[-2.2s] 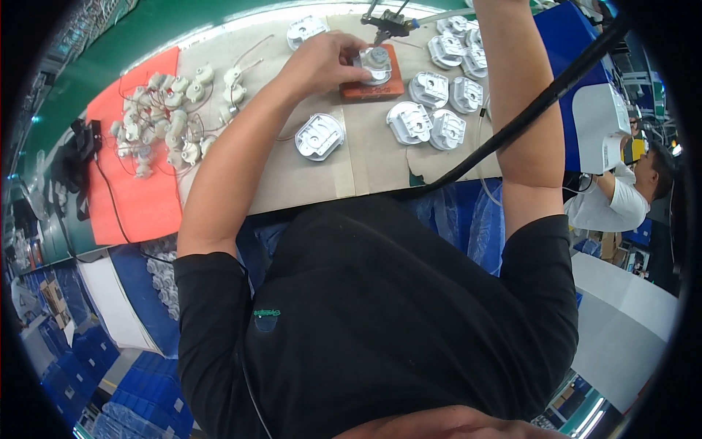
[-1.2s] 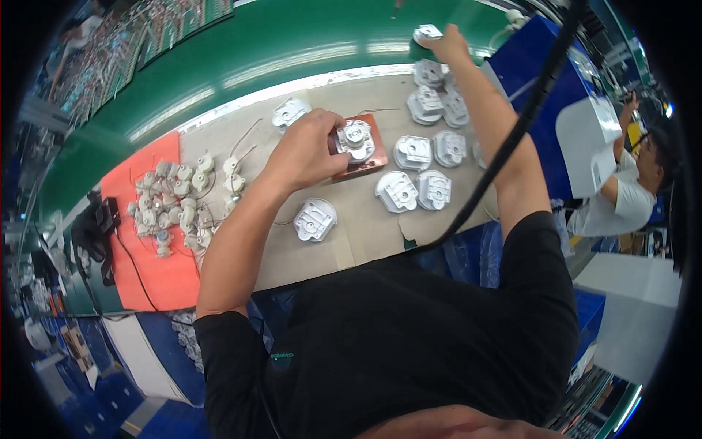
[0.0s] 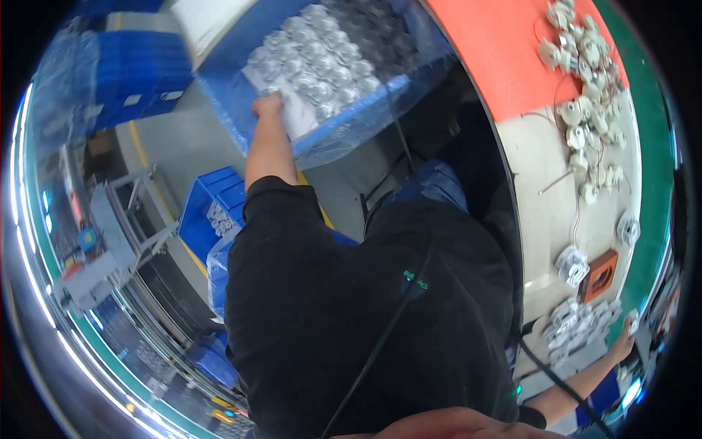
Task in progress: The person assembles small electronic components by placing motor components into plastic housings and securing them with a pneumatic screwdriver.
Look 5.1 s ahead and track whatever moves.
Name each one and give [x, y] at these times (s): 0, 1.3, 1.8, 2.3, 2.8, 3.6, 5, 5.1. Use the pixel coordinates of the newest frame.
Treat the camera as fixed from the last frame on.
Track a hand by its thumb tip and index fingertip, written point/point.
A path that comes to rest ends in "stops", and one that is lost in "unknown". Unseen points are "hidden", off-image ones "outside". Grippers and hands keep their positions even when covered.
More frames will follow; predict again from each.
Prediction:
white plastic housing: [633, 323] [605, 271] [601, 271] [610, 305] [610, 305] [600, 275] [599, 269] [599, 268]
small wired motor: [589, 193] [589, 193] [589, 183] [655, 235] [624, 308] [608, 282] [607, 276] [607, 276]
left hand: [277, 91]/[267, 104] outside [569, 169]/[589, 170] [647, 226]/[652, 209] [626, 307]/[615, 289] [598, 265]/[611, 256] stops
right hand: [630, 315]/[631, 320] [592, 280]/[619, 260] [589, 282]/[614, 257] [612, 305]/[635, 299] [614, 300]/[633, 299] [606, 290]/[616, 284] unknown

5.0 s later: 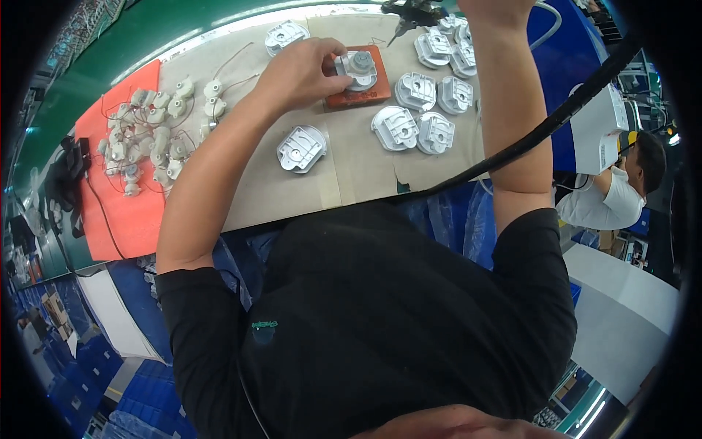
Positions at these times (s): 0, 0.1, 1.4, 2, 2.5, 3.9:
pneumatic screwdriver: [415, 13] [408, 17] [396, 23] [364, 37] [371, 27] hidden
white plastic housing: [356, 72] [356, 73] [355, 72] [360, 73] [357, 72] [118, 267]
small wired motor: [361, 61] [360, 62] [360, 59] [368, 62] [362, 61] [115, 277]
left hand: [344, 81]/[337, 57] [344, 81]/[336, 55] [342, 78]/[339, 55] [349, 80]/[344, 54] [346, 81]/[339, 56] [127, 280]/[117, 282]

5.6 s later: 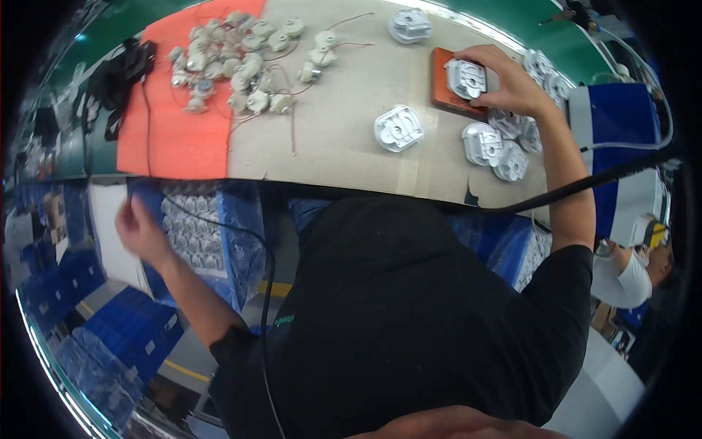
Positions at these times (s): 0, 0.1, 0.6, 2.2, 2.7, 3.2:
small wired motor: [326, 40] [326, 40] [321, 34] [472, 72] stops
left hand: [135, 198]/[131, 200] [189, 122]/[181, 111] [342, 42]/[311, 34] [463, 84]/[456, 57] [464, 85]/[454, 58] [451, 78]/[457, 61]
right hand: [483, 101]/[459, 56] [480, 101]/[455, 54] [488, 92]/[480, 49] [482, 76]/[482, 61] stops

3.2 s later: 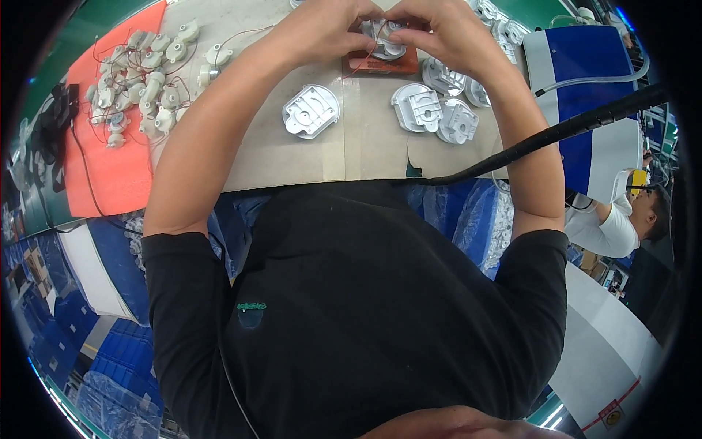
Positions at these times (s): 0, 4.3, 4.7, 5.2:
white plastic housing: [385, 41] [387, 39] [392, 34] [126, 109]
left hand: [370, 41]/[375, 20] [372, 44]/[376, 17] [370, 41]/[371, 13] [101, 143]/[82, 122]

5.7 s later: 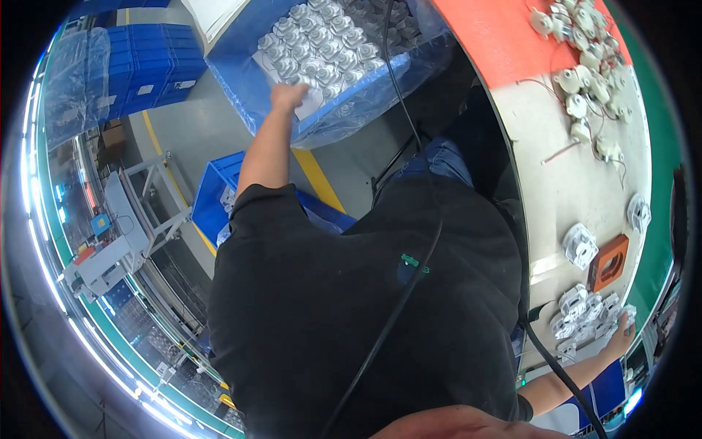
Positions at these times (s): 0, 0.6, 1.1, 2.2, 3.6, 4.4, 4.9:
white plastic housing: [627, 316] [641, 298] [629, 284] [615, 281] [615, 274] stops
small wired motor: [614, 153] [614, 153] [614, 153] [655, 200] [617, 271] stops
left hand: [304, 88]/[293, 91] [318, 99]/[318, 106] [283, 66]/[274, 75] [643, 200]/[655, 179] [606, 257]/[621, 250] [605, 258]/[619, 248] [606, 253]/[620, 243]
right hand: [625, 314]/[632, 320] [621, 299]/[634, 305] [605, 268]/[626, 265] [635, 265]/[644, 253] [614, 277]/[623, 266] unknown

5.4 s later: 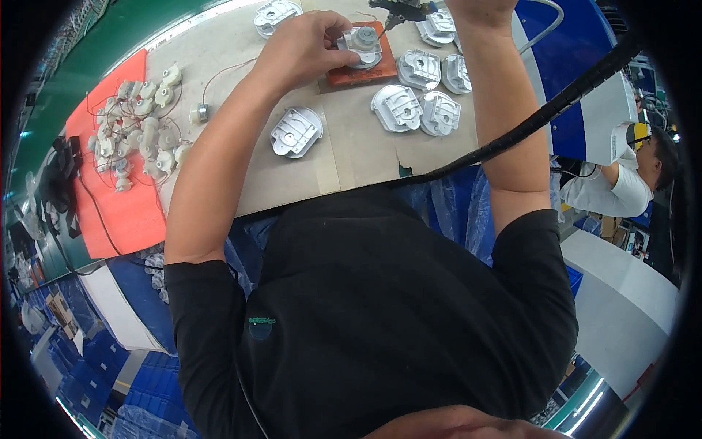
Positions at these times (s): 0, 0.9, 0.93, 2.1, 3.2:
pneumatic screwdriver: [404, 10] [381, 2] [382, 3] outside outside

